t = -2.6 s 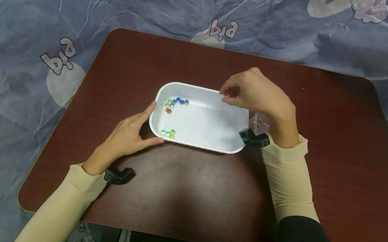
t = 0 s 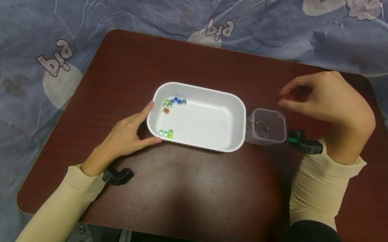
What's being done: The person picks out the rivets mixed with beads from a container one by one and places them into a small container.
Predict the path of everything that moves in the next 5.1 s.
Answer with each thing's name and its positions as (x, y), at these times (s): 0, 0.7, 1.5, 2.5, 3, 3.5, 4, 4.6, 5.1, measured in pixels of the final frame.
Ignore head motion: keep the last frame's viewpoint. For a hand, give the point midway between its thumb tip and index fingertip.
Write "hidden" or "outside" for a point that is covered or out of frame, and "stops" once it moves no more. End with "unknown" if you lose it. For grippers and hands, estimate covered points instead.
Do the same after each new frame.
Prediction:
right hand: (287, 101) (292, 103) (287, 104) (264, 103) (254, 101) (244, 97) (231, 94) (215, 88) (203, 78)

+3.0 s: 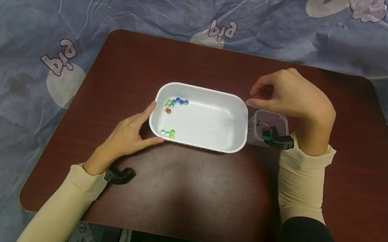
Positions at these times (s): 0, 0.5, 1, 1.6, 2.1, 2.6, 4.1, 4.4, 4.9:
right hand: (256, 102) (246, 98) (234, 95) (218, 89) (206, 79) (188, 78) (171, 107) stops

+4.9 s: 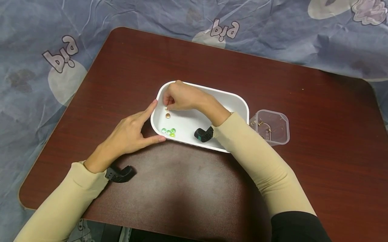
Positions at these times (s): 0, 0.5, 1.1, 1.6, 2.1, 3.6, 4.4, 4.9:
small gold rivet: (166, 108) hidden hidden hidden hidden hidden (185, 97) (192, 95)
orange glass bead: (168, 116) (165, 126) stops
right hand: (172, 107) (172, 111) (173, 108) (175, 107) (177, 108) (182, 103) (191, 98) (199, 96)

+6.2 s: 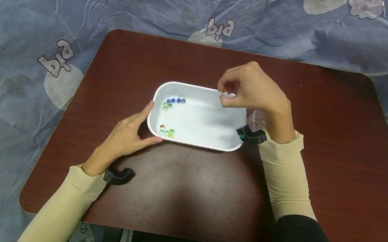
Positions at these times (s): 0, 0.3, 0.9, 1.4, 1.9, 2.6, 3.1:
small gold rivet: (222, 93) (231, 91) (247, 89) (260, 89) (269, 91) (283, 95) (289, 96)
right hand: (230, 94) (239, 92) (254, 91) (268, 90) (277, 93) (289, 97) (296, 98)

